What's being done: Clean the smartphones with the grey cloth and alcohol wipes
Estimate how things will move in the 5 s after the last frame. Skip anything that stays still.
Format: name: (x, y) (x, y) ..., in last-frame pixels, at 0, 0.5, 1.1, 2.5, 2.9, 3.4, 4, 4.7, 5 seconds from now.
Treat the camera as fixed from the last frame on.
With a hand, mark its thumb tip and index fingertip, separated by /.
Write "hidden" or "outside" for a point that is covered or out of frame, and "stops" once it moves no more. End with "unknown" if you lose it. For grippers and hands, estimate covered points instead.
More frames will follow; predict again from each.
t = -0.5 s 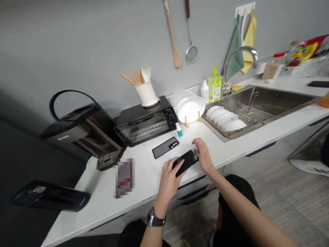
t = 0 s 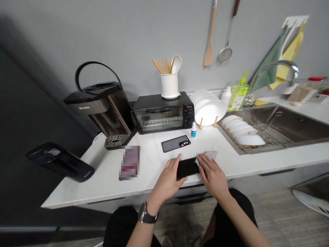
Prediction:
white alcohol wipe: (208, 157) (203, 165) (199, 168) (203, 160) (196, 168) (189, 170) (195, 169) (208, 163) (188, 166)
left hand: (187, 178)/(184, 153) (182, 178)/(178, 153) (183, 177)/(176, 151) (183, 176)/(175, 151) (182, 176)/(174, 150) (182, 177)/(175, 151) (182, 177)/(178, 153) (184, 178)/(179, 153) (179, 176)/(179, 153)
right hand: (199, 166)/(196, 157) (198, 178)/(192, 165) (195, 179)/(190, 166) (191, 169)/(192, 157) (190, 180)/(187, 167) (183, 185)/(181, 170) (189, 181)/(185, 171) (197, 172)/(196, 162) (172, 184)/(174, 167)

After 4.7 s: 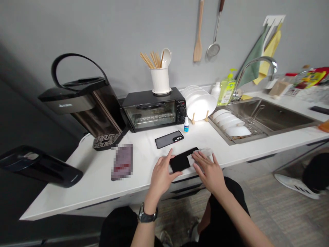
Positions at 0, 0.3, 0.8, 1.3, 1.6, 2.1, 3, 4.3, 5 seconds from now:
white alcohol wipe: (200, 156) (182, 160) (190, 153) (199, 154) (179, 162) (184, 157) (190, 166) (194, 164) (200, 154)
right hand: (191, 166)/(189, 156) (167, 180)/(169, 163) (178, 164)/(180, 152) (191, 164)/(190, 153) (169, 187)/(167, 170) (175, 173)/(175, 159) (184, 178)/(180, 166) (189, 172)/(186, 160) (193, 164)/(191, 152)

